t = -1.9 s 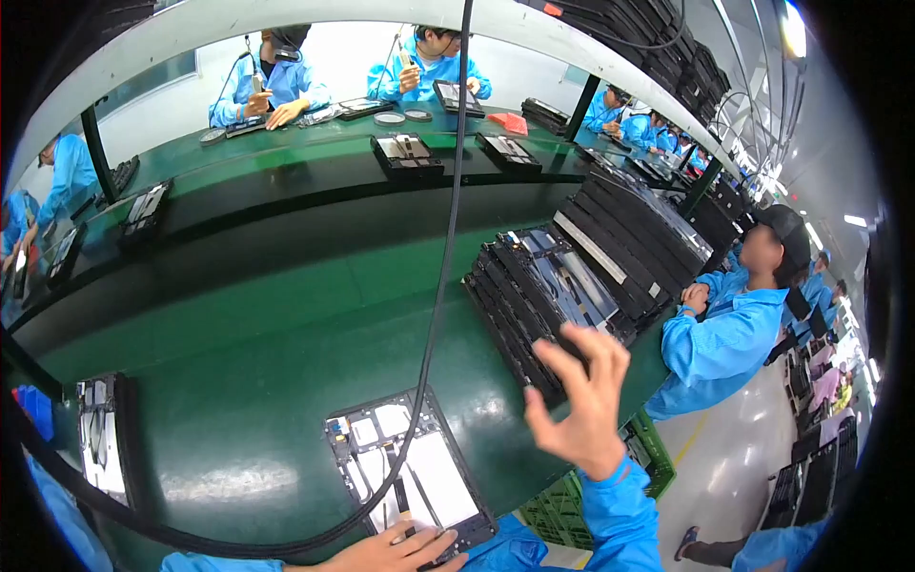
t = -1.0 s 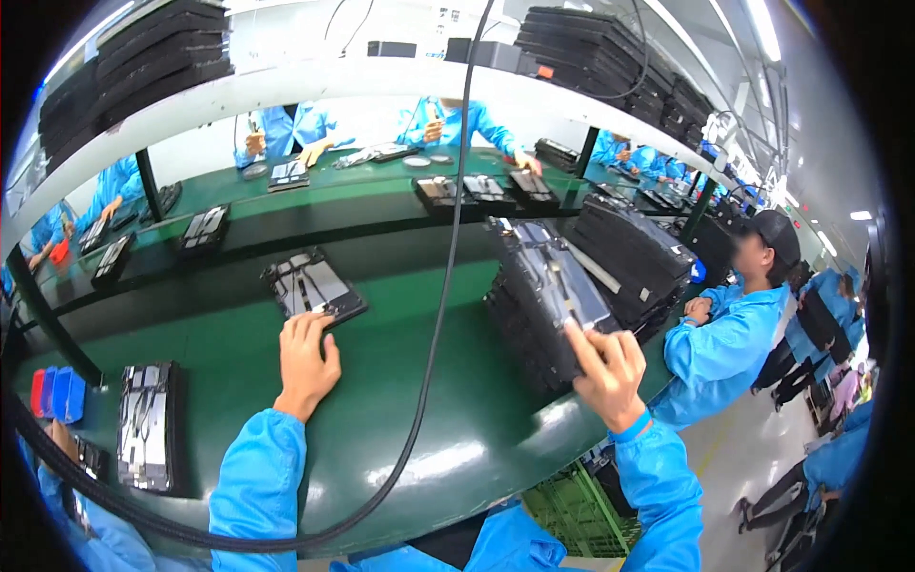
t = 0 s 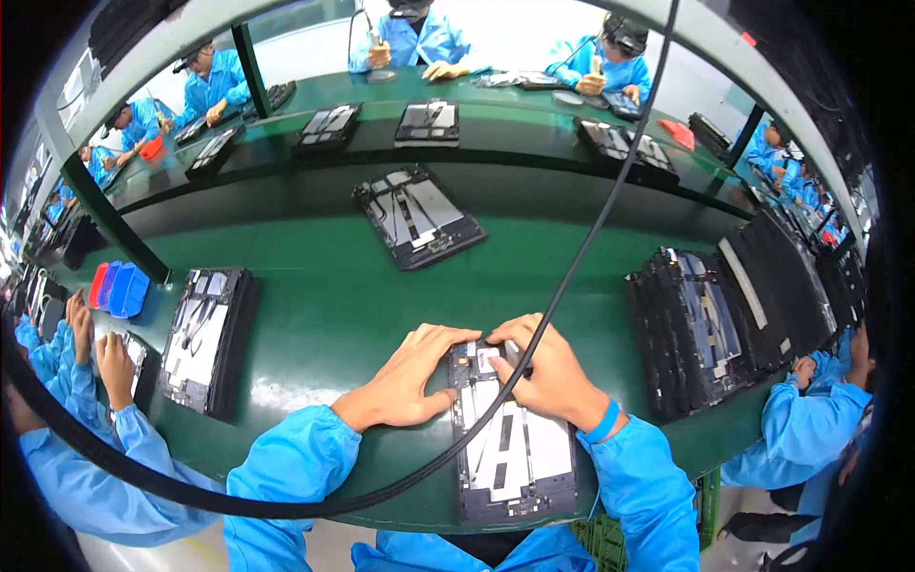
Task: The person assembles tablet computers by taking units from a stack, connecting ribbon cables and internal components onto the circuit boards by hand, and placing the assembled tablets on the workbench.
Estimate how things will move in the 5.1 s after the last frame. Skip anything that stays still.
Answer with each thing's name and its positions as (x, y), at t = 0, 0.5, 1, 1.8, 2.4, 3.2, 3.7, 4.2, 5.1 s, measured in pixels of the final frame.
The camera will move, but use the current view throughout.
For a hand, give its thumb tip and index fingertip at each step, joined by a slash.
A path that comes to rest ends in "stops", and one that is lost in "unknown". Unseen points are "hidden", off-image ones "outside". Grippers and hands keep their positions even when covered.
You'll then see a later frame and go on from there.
left hand: (449, 397)/(475, 336) (443, 399)/(472, 333) (449, 405)/(479, 337) (450, 406)/(462, 390) (467, 434)/(470, 400) (460, 425)/(490, 408) (523, 455)/(545, 428) (536, 463)/(568, 432) (531, 424)/(551, 384)
right hand: (496, 364)/(494, 342) (491, 361)/(505, 355) (496, 384)/(520, 379) (514, 399)/(536, 391) (516, 397)/(536, 396) (540, 384)/(559, 390) (549, 382)/(568, 389) (560, 387)/(580, 388) (562, 391)/(583, 391)

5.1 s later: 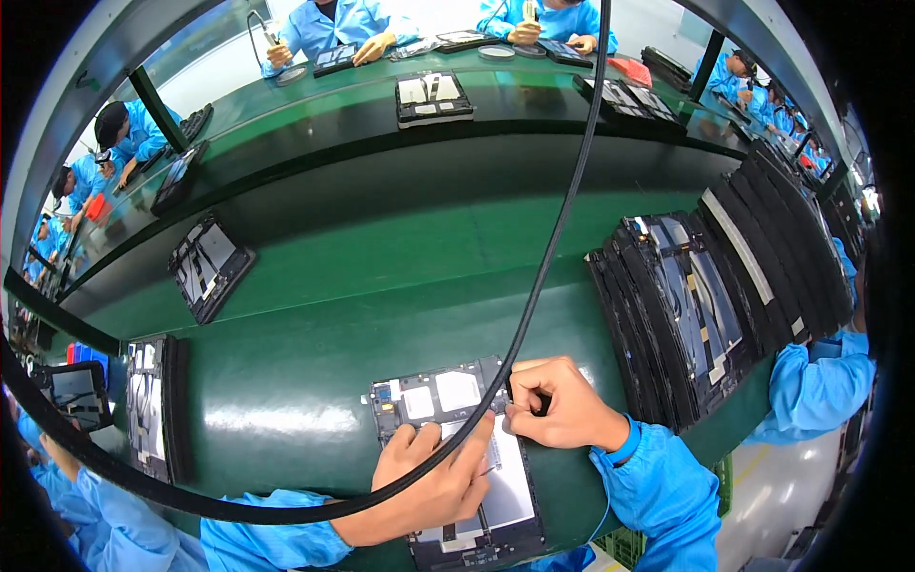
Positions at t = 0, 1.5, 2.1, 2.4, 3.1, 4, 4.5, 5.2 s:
left hand: (473, 462)/(489, 416) (477, 467)/(488, 419) (475, 463)/(488, 423) (477, 471)/(489, 419) (473, 466)/(490, 422) (378, 499)/(387, 474) (410, 533)/(401, 519) (410, 550)/(403, 527)
right hand: (510, 418)/(536, 415) (492, 388)/(501, 388) (477, 396)/(474, 379) (468, 396)/(469, 381) (509, 414)/(464, 350) (466, 465)/(438, 447) (442, 487)/(438, 479) (466, 513)/(447, 504)

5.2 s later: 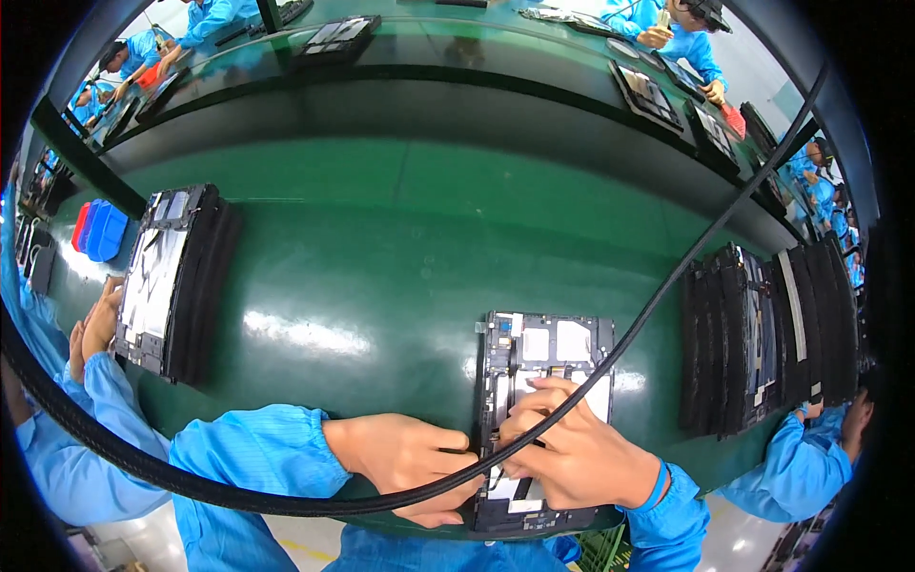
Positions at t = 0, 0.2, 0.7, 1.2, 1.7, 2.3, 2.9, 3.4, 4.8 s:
open tablet with exposed circuit board: (542, 423) (545, 416) (579, 403) (607, 407) (611, 421) (631, 395) (630, 392) (607, 397) (503, 146)
left hand: (460, 508)/(460, 480) (462, 513)/(461, 483) (468, 502)/(451, 478) (470, 469)/(476, 439) (465, 462)/(473, 439) (474, 446)/(476, 420) (471, 409)/(466, 392) (475, 400)/(480, 376) (473, 215)/(489, 182)
right hand: (523, 476)/(513, 463) (519, 453)/(506, 443) (523, 434)/(499, 421) (521, 426)/(501, 405) (511, 391)/(496, 381) (506, 376)/(495, 364) (500, 370)/(496, 353) (511, 376)/(500, 349) (727, 403)/(757, 383)

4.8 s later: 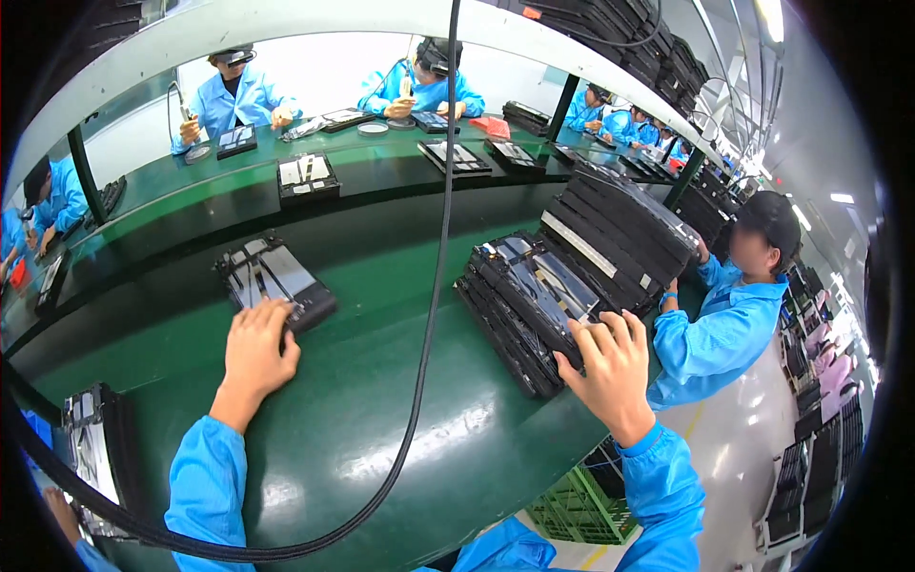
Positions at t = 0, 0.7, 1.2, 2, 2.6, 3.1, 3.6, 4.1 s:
open tablet with exposed circuit board: (273, 283) (205, 290) stops
open tablet with exposed circuit board: (543, 290) (529, 274) (370, 437) (397, 481) (399, 479) stops
left hand: (285, 338)/(286, 308) (297, 414)/(309, 384) (300, 425)/(291, 398) (330, 472)/(348, 411) (345, 479)/(356, 414) stops
right hand: (561, 354)/(574, 323) (592, 347)/(577, 289) (382, 558)/(327, 542) (404, 387)/(389, 374) (387, 430)/(384, 419) (380, 437)/(376, 421) (379, 432)/(378, 419) (397, 447)/(398, 437)

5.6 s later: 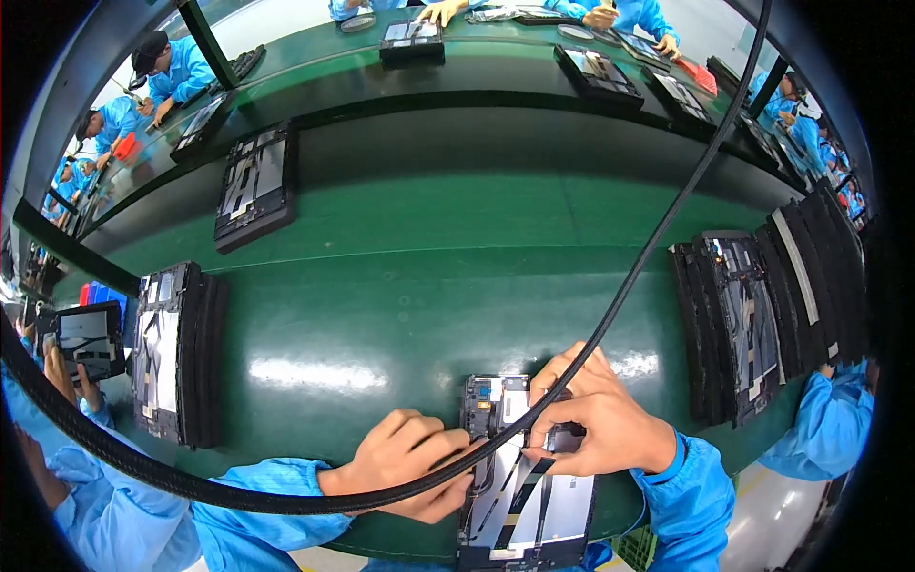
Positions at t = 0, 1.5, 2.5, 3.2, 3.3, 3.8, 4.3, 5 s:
left hand: (457, 474)/(485, 444) (488, 487)/(518, 462) (512, 512)/(547, 479) (530, 483)/(565, 440) (539, 479)/(567, 438) (539, 473)/(567, 445) (522, 471)/(563, 445) (528, 475)/(565, 446)
right hand: (537, 462)/(545, 446) (568, 435)/(564, 411) (593, 439)/(555, 386) (594, 439)/(554, 387) (595, 439)/(555, 389) (574, 410)/(556, 376) (550, 410)/(548, 386) (579, 443)/(551, 368)

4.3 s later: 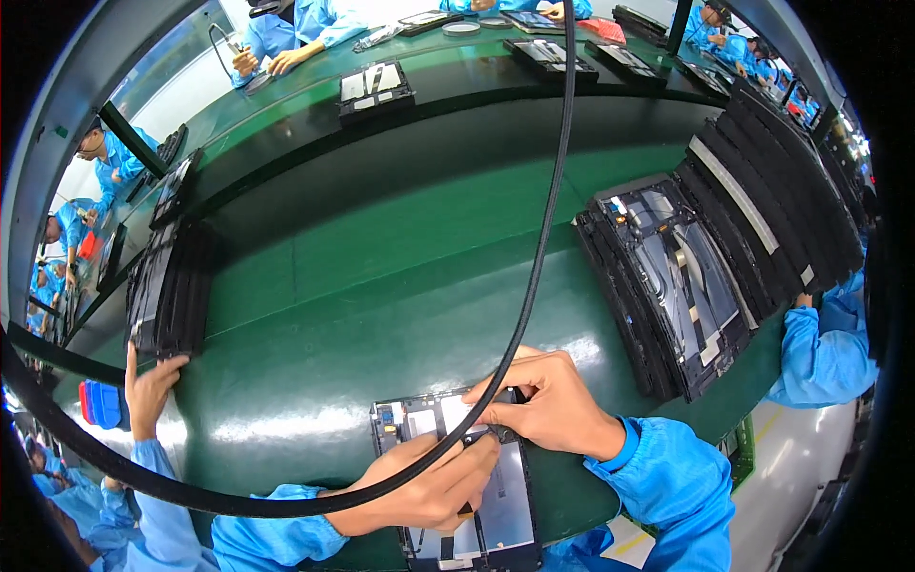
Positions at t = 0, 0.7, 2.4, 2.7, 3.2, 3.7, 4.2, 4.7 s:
left hand: (463, 479)/(492, 449) (470, 482)/(495, 450) (407, 566)/(405, 539) (412, 571)/(404, 542) (419, 567)/(414, 533) (407, 545)/(400, 512) (406, 535)/(399, 510) (405, 530)/(394, 506)
right hand: (471, 417)/(462, 395) (513, 443)/(462, 376) (452, 518)/(431, 510) (456, 513)/(438, 513) (443, 485)/(429, 477) (435, 482)/(435, 477) (435, 481)/(430, 476) (421, 467)/(419, 462)

